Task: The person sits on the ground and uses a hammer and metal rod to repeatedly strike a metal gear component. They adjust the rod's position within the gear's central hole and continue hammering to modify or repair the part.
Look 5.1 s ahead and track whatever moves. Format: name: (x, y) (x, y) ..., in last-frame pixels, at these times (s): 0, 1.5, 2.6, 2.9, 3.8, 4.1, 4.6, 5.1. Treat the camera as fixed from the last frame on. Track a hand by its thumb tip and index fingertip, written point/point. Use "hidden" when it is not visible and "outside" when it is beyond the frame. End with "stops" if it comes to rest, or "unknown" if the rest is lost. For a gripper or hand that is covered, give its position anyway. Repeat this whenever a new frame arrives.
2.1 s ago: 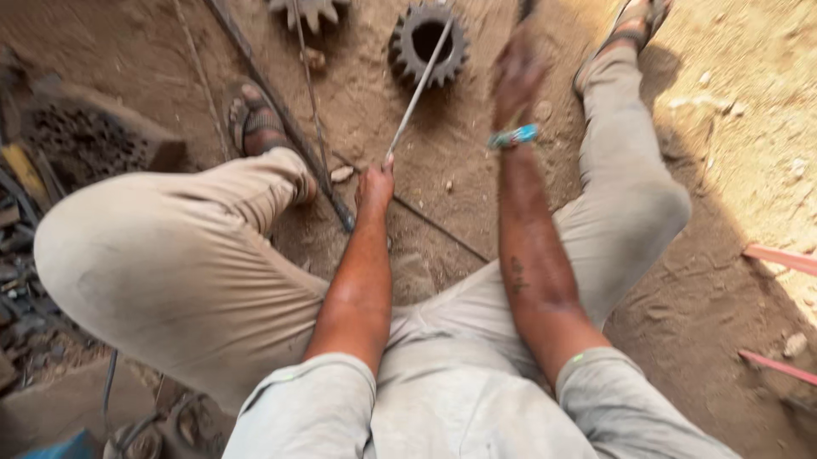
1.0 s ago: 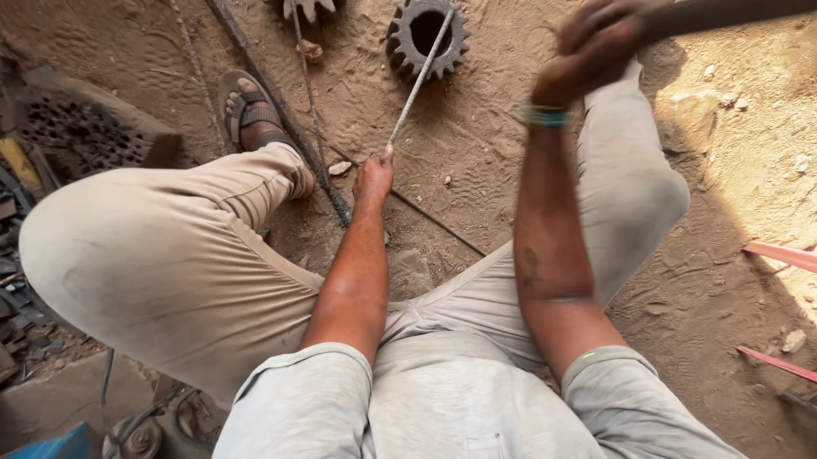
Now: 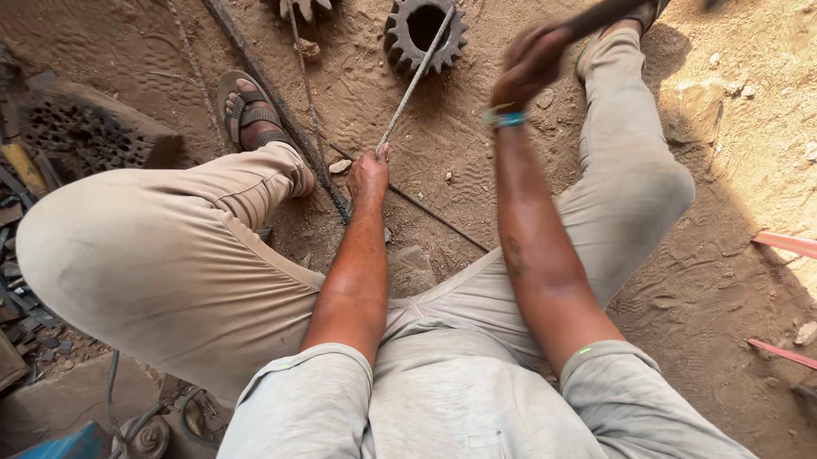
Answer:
thin metal rod: (416, 79) (412, 76) (412, 68) (413, 71) (411, 56) outside outside (423, 21)
metal-handled hammer: (606, 15) hidden (479, 47) (504, 25) (484, 40) (483, 47) (484, 48) (478, 54)
left hand: (386, 143)/(377, 156) (377, 143)/(370, 155) (373, 139)/(369, 147) (375, 142)/(367, 143) (381, 121)/(383, 144) (425, 12)/(440, 25) outside/(513, 38) (396, 94)/(400, 116)
right hand: (545, 28)/(521, 32) (563, 6)/(543, 14) (469, 70)/(465, 88) (502, 31)/(486, 52) (469, 61)/(464, 86) (469, 64)/(464, 89) (465, 67)/(461, 88) (459, 75)/(455, 96)

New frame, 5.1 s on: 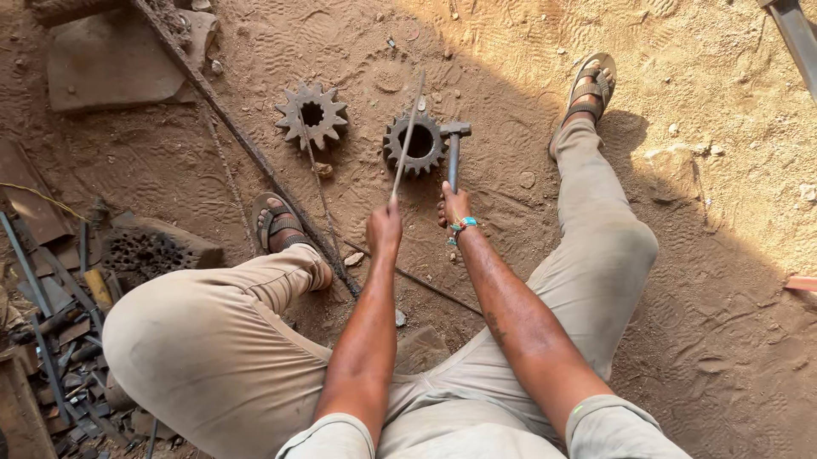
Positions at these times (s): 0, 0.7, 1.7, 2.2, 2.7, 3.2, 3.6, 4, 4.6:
thin metal rod: (407, 140) (411, 173) (409, 171) (445, 50) (449, 49) (407, 162) (403, 167) (410, 172) (421, 179)
metal-handled hammer: (454, 157) (448, 161) (444, 163) (444, 164) (448, 165) (446, 167) (437, 179) (457, 181) (449, 182)
left hand: (392, 196)/(398, 214) (396, 224)/(391, 235) (396, 223)/(386, 229) (430, 145)/(438, 167) (434, 127)/(445, 146) (401, 198)/(390, 216) (404, 212)/(399, 233) (442, 193)/(437, 204) (428, 220)/(416, 235)
right hand: (442, 174)/(442, 191) (436, 180)/(446, 190) (429, 194)/(440, 197) (426, 192)/(433, 197) (424, 192)/(429, 195) (419, 189)/(427, 196) (417, 196)/(432, 198) (434, 187)/(439, 198) (435, 203)/(441, 209)

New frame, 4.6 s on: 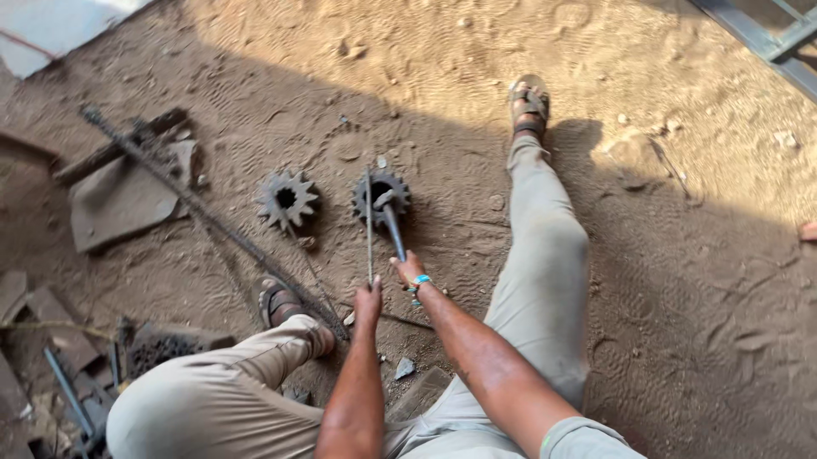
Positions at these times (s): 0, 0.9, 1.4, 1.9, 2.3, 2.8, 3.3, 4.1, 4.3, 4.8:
thin metal rod: (369, 229) (372, 226) (371, 225) (365, 221) (201, 162) outside outside (252, 171) (316, 178) (367, 215)
left hand: (383, 266)/(379, 283) (383, 269)/(369, 275) (382, 268)/(375, 276) (372, 259)/(375, 274) (258, 200)/(289, 210) (76, 447)/(120, 350) outside/(99, 398) (284, 207)/(313, 219) (339, 228)/(356, 246) (369, 261)/(374, 285)

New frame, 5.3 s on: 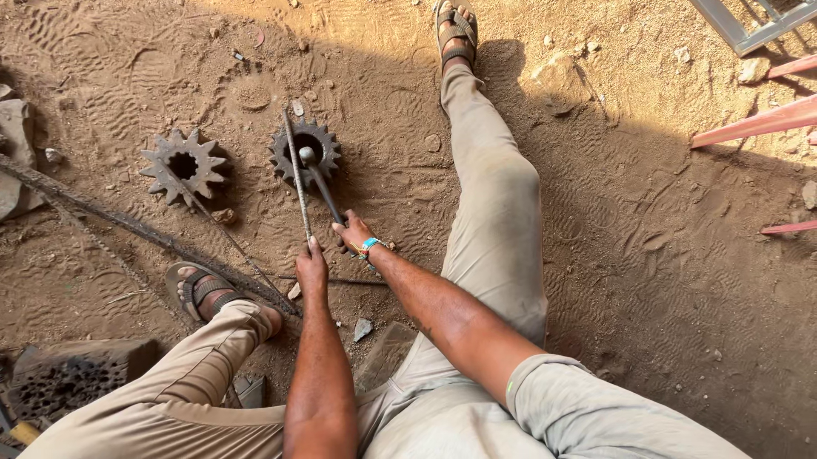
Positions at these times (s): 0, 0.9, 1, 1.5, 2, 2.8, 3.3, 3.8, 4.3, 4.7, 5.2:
thin metal rod: (297, 179) (307, 183) (310, 184) (318, 186) (321, 188) (323, 186) (322, 186) stops
metal-handled hammer: (323, 187) (339, 170) (343, 168) (341, 124) (345, 128) (353, 106) (344, 143) (361, 80) (350, 144) (344, 152) (344, 152)
left hand: (314, 235)/(318, 244) (318, 242)/(321, 256) (320, 243)/(324, 258) (325, 246)/(325, 260) (325, 247)/(321, 261) (324, 245)/(324, 261) (323, 245)/(323, 264) (321, 243)/(319, 262) (320, 239)/(325, 259) (315, 240)/(312, 253) (315, 244)/(309, 248)
right hand: (324, 217)/(334, 212) (347, 194)/(347, 212) (349, 190)/(349, 209) (345, 149)/(347, 151) (353, 157)/(357, 173) (362, 138)/(358, 155) (353, 169)/(362, 186) (363, 111)/(358, 122) (350, 165)/(358, 185) (341, 169)/(347, 189) (345, 173)/(348, 191)

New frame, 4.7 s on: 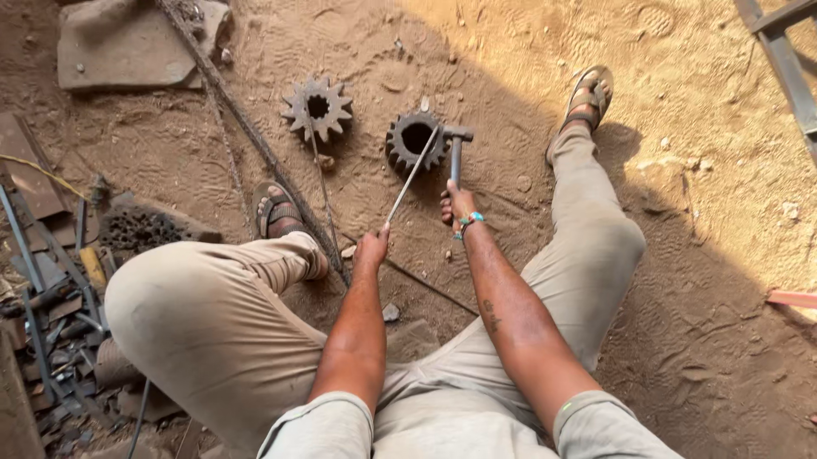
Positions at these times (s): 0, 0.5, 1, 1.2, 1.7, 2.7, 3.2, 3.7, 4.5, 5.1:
thin metal rod: (412, 176) (412, 176) (409, 176) (410, 177) (413, 178) (415, 174) (420, 236) (409, 168) stops
metal-handled hammer: (456, 157) (455, 157) (454, 157) (454, 157) (454, 155) (607, 218) (421, 162) (486, 118) (448, 157) (487, 128)
left hand: (390, 221)/(378, 232) (387, 225)/(377, 227) (386, 224)/(379, 227) (391, 223)/(382, 227) (396, 223)/(388, 231) (393, 223)/(388, 236) (403, 235)/(393, 247) (392, 218)/(382, 227) (389, 226)/(385, 234) (390, 227)/(380, 233)
right hand: (446, 170)/(441, 189) (446, 175)/(440, 192) (446, 176)/(440, 192) (446, 176)/(440, 192) (445, 172)/(439, 188) (541, 126)/(532, 136) (424, 192)/(438, 204) (464, 138)/(469, 156) (440, 177)/(444, 186) (470, 129)/(470, 146)

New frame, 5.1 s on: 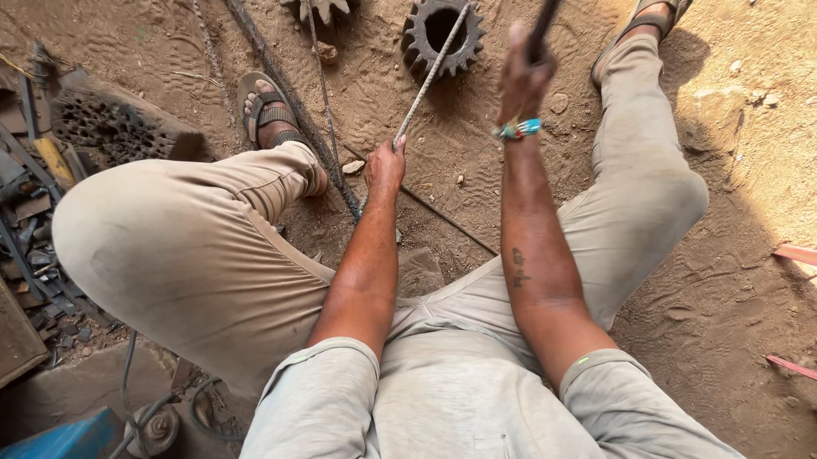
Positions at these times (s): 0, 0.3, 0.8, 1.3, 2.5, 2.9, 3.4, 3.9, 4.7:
thin metal rod: (431, 74) (433, 71) (435, 68) (451, 78) (442, 74) (420, 70) (445, 76) (438, 79) (424, 69)
metal-handled hammer: (544, 23) (509, 34) (515, 37) (512, 44) (533, 57) (515, 63) (490, 64) (473, 76) (536, 43)
left hand: (403, 137)/(390, 142) (403, 136)/(392, 145) (408, 136)/(395, 135) (447, 101)/(451, 119) (423, 123)/(422, 133) (414, 126)/(410, 141) (422, 130)/(416, 132) (412, 127)/(414, 138) (408, 120)/(413, 140)
right hand: (521, 22)/(516, 46) (502, 46)/(505, 58) (487, 66)/(493, 81) (482, 73)/(490, 84) (507, 57)/(498, 71) (482, 98)/(484, 104) (469, 102)/(472, 111) (476, 108)/(478, 119) (512, 39)/(506, 63)

